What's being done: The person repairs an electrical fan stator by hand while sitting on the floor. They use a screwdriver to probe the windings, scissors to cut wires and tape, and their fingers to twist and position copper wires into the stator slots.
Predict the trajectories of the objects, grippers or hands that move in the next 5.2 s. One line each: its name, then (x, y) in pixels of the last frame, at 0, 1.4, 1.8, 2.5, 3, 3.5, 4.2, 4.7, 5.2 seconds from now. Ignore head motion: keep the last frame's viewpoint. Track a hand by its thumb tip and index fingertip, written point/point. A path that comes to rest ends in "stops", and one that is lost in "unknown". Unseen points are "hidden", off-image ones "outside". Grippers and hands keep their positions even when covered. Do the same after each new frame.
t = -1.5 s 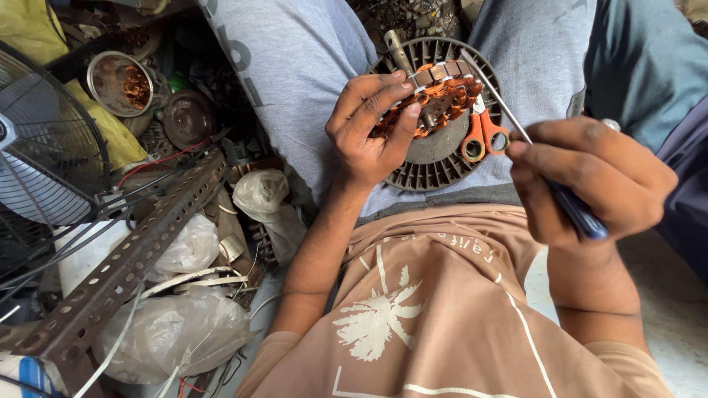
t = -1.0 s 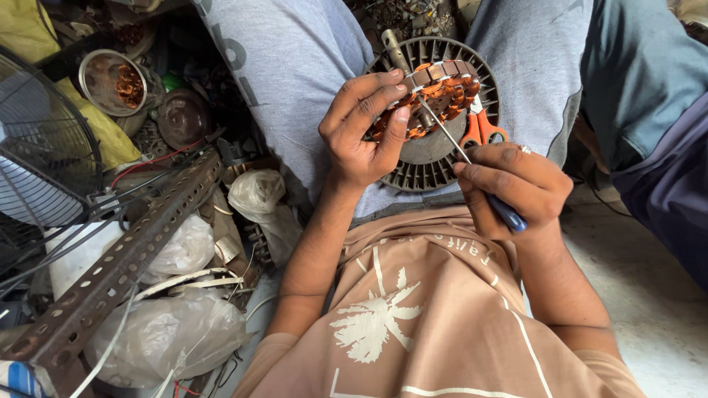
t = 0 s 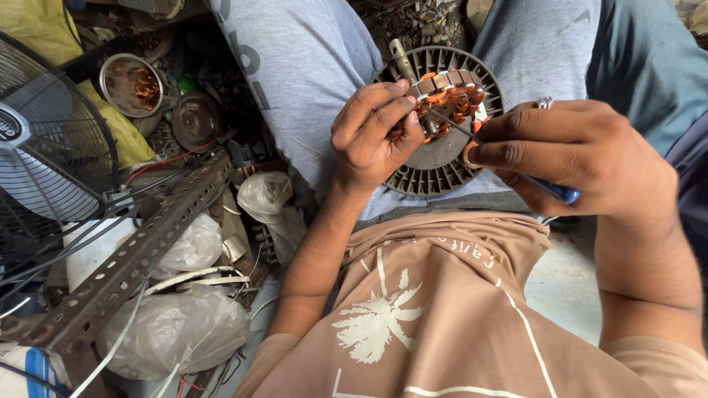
copper-wound fan stator: (442, 104) (417, 122) (420, 122) (423, 138) (412, 142) (412, 152) (410, 141) (416, 136) (414, 135)
blue-handled screwdriver: (498, 153) (553, 136) (578, 112) (590, 132) (556, 113) (564, 117) (458, 164) (459, 155) (459, 155)
left hand: (413, 108)/(410, 97) (383, 130)/(373, 92) (381, 115)/(396, 81) (438, 185)/(403, 112) (436, 191)/(413, 150) (434, 181)/(428, 158) (408, 181)/(407, 169) (418, 181)/(420, 160) (422, 176)/(421, 172)
right hand: (499, 165)/(477, 152) (568, 143)/(553, 129) (589, 132)/(582, 109) (593, 154)/(603, 136) (543, 145)/(549, 115) (565, 152)/(560, 121) (442, 186)/(455, 189) (442, 171)/(455, 184) (438, 177)/(453, 186)

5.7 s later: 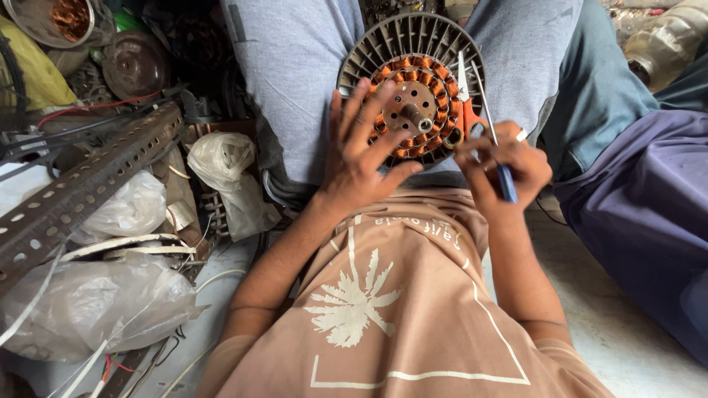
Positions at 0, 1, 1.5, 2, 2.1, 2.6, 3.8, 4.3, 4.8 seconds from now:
copper-wound fan stator: (410, 106) (410, 105) (412, 105) (415, 107) (416, 108) (403, 125) (420, 168) stops
blue-handled screwdriver: (493, 133) (472, 119) (439, 137) (465, 133) (470, 138) (527, 102) outside stops
left hand: (421, 164)/(407, 135) (411, 156)/(405, 138) (397, 145)/(397, 137) (410, 156)/(403, 148) (410, 149)/(406, 146) (424, 166)/(408, 163) (458, 65)/(452, 56) (436, 68)/(430, 72) (439, 35)/(431, 30)
right hand: (460, 151)/(477, 166) (449, 142)/(470, 146) (415, 156)/(427, 163) (442, 151)/(457, 163) (444, 154)/(462, 167) (488, 142)/(501, 126) (508, 15)/(498, 10) outside outside

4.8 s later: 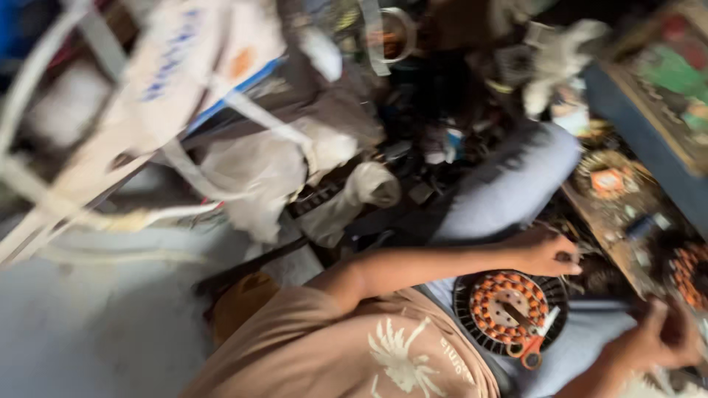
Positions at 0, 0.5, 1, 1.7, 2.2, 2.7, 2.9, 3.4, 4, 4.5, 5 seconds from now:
orange-handled scissors: (535, 341) (535, 341) (535, 341) (535, 341) (535, 341) (535, 341) (589, 354) (590, 373) (480, 320) (467, 263) (443, 264)
long thin white insulation strip: hidden (415, 1) (415, 1) (398, 118) (376, 178) (416, 193) (427, 202) (368, 159) (368, 142) (361, 148) (376, 149)
left hand: (579, 267)/(572, 258) (588, 293)/(582, 286) (577, 302)/(575, 295) (442, 330)/(454, 325) (446, 260)/(452, 255) (429, 204)/(420, 196) (449, 211)/(432, 205) (456, 221)/(442, 213) (462, 215)/(457, 211) (450, 223)/(446, 220) (440, 243)/(441, 229)
right hand: (657, 299)/(675, 294) (392, 274)/(391, 248) (383, 162)/(410, 127) (471, 212)/(471, 208) (454, 284)/(463, 267) (578, 377)/(599, 374) (556, 358)/(588, 359) (565, 374)/(585, 375) (468, 337)/(482, 300) (437, 291)/(449, 250) (430, 301)/(431, 265)

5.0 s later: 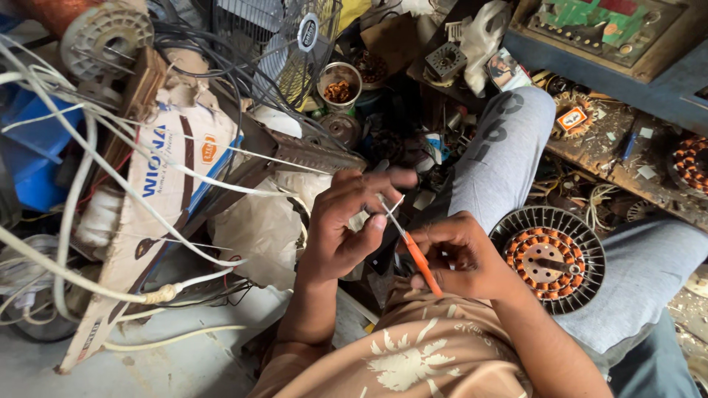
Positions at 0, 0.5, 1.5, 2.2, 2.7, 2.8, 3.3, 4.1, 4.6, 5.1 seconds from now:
orange-handled scissors: (410, 243) (414, 246) (649, 299) (530, 258) (352, 229) (347, 224) (383, 190) (416, 225) (441, 234) (644, 276)
long thin white insulation strip: (310, 168) (315, 170) (258, 133) (258, 133) (258, 133) (258, 133) (294, 159) (309, 174) (310, 166) (310, 166)
left hand: (385, 216)/(384, 207) (387, 215)/(380, 217) (473, 236)/(466, 238) (275, 239)/(264, 240) (301, 185)/(314, 166) (302, 186)/(317, 165) (351, 171)/(351, 145) (394, 187)/(392, 188) (406, 198)/(403, 200) (472, 235)/(465, 241)
right hand: (415, 281)/(402, 250) (420, 279)/(407, 252) (620, 336)/(625, 300) (519, 282)/(527, 252) (359, 250)/(343, 252) (358, 237)/(340, 244) (373, 218)/(370, 202) (414, 258)/(406, 234) (439, 274)/(440, 241) (624, 330)/(616, 272)

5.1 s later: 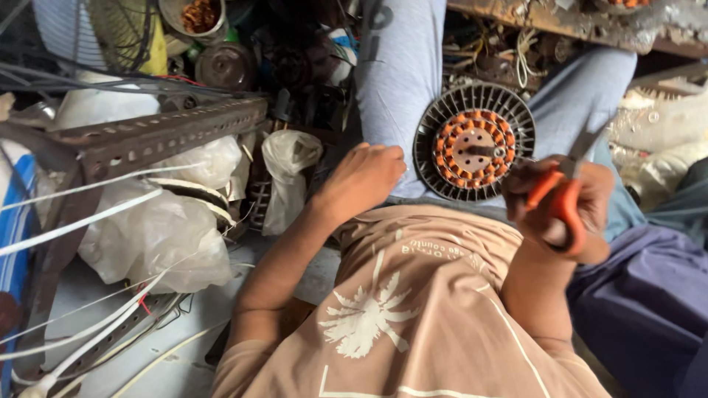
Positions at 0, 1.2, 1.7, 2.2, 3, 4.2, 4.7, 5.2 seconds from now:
orange-handled scissors: (566, 175) (229, 191) (261, 170) (305, 178) (329, 181) (360, 194) (240, 170) (268, 155)
long thin white insulation strip: (111, 181) (111, 181) (91, 192) (122, 163) (133, 154) (85, 166) (85, 166) (112, 172)
left hand: (398, 167)/(393, 174) (99, 225)/(75, 208) (191, 154)/(181, 141) (248, 151)/(255, 146) (258, 156)/(264, 155) (213, 260)/(166, 267) (151, 190)/(118, 170) (211, 126)/(200, 119)
right hand: (555, 235)/(540, 174) (237, 214)/(229, 220) (275, 202)/(261, 183) (315, 219)/(302, 182) (343, 222)/(337, 203) (364, 223)/(350, 202) (254, 203)/(241, 198) (281, 192)/(273, 167)

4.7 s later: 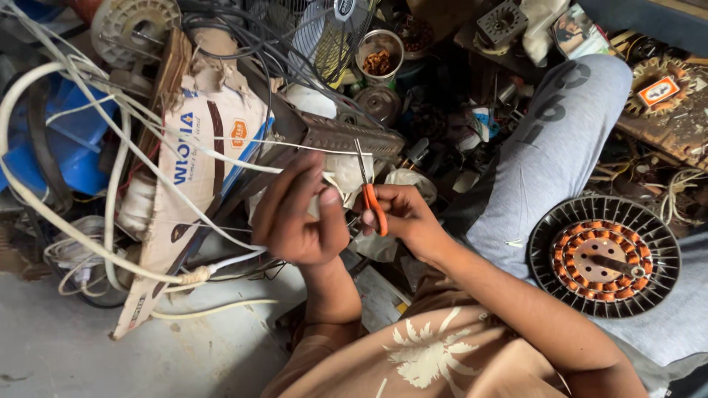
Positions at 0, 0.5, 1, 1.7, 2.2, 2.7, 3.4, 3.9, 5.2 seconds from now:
orange-handled scissors: (368, 190) (401, 188) (404, 201) (478, 238) outside (691, 310) (606, 310) (378, 204) (410, 207)
long thin white insulation strip: (304, 147) (303, 160) (290, 154) (306, 167) (306, 167) (306, 167) (306, 167) (306, 167) (306, 146)
left hand: (325, 182)/(316, 162) (381, 154)/(375, 146) (376, 168)/(374, 177) (415, 187)/(411, 189) (525, 238)/(515, 237) (529, 227)/(527, 223) (362, 208)/(357, 202) (333, 179)/(332, 165) (370, 168)/(368, 180)
right hand: (368, 220)/(358, 211) (398, 220)/(400, 199) (409, 237)/(408, 216) (478, 276)/(485, 236) (683, 309)/(707, 309) (667, 318)/(691, 314) (589, 330)/(614, 288) (378, 239)/(369, 215) (415, 244)/(407, 222)

